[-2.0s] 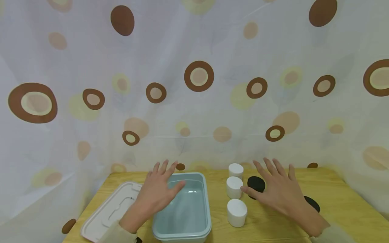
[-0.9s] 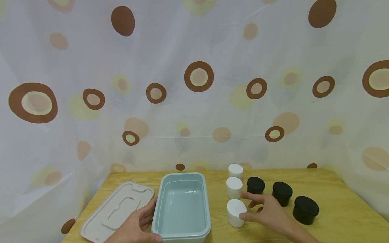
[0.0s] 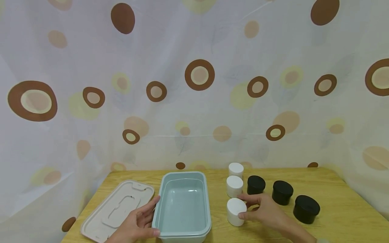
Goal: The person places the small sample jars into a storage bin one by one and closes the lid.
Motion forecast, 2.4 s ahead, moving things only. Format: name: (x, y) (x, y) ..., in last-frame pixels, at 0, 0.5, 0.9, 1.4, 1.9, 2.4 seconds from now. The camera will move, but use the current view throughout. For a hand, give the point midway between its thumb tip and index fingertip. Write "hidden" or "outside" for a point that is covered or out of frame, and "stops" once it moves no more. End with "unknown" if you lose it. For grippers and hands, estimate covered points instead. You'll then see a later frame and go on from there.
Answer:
small white jar: (236, 211) (237, 212) (238, 212) (238, 210) (222, 181) (194, 176)
right hand: (241, 201) (241, 202) (242, 203) (241, 200) (225, 174) (199, 169)

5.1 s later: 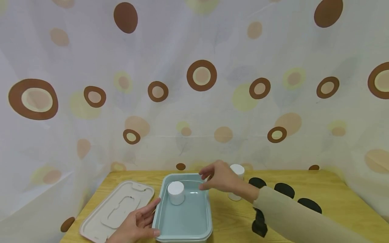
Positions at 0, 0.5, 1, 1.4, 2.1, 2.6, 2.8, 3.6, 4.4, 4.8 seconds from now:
small black jar: (310, 206) (310, 206) (309, 212) (310, 212) (310, 211) (308, 211) (305, 206) (248, 190) (200, 188) (186, 195)
right hand: (204, 179) (277, 186) (307, 199) (312, 201) (312, 201) (310, 200) (306, 196) (252, 180) (205, 180) (191, 188)

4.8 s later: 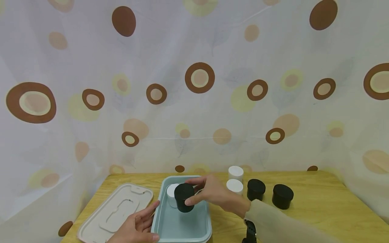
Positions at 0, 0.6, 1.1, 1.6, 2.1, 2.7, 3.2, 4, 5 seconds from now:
small black jar: (185, 197) (178, 204) (176, 206) (173, 209) stops
right hand: (190, 190) (183, 196) (181, 199) (178, 203) (180, 206) (189, 198) (234, 193) (285, 186) (288, 189)

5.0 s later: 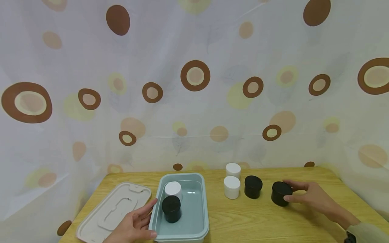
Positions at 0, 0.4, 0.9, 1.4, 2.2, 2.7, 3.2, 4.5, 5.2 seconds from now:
small black jar: (281, 194) (281, 194) (275, 190) (245, 189) (199, 197) (182, 204) (175, 213) (170, 222) (168, 224)
right hand: (285, 185) (284, 185) (279, 181) (249, 180) (204, 188) (187, 195) (179, 205) (174, 218) (174, 220)

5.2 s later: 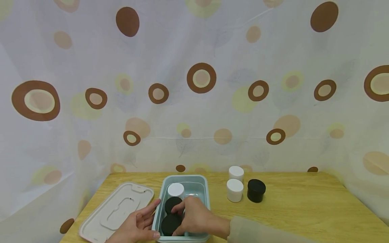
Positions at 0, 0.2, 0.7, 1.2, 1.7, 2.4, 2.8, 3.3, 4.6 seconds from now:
small black jar: (256, 190) (256, 190) (256, 190) (256, 190) (256, 190) (261, 193) (262, 193) (262, 193) (226, 180)
right hand: (177, 221) (180, 219) (229, 188) (263, 180) (262, 180) (264, 184) (265, 185) (265, 185) (229, 171)

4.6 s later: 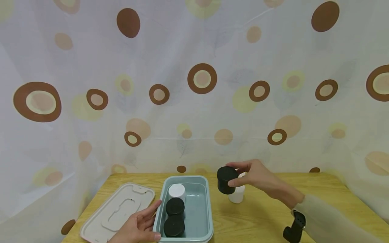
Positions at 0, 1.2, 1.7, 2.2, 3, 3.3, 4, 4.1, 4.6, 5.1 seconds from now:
small black jar: (227, 180) (195, 183) (194, 186) (193, 189) (194, 191) (194, 193) stops
right hand: (230, 172) (198, 177) (197, 180) (196, 183) (197, 187) (197, 186) (200, 183) (206, 178) (244, 181) (239, 184)

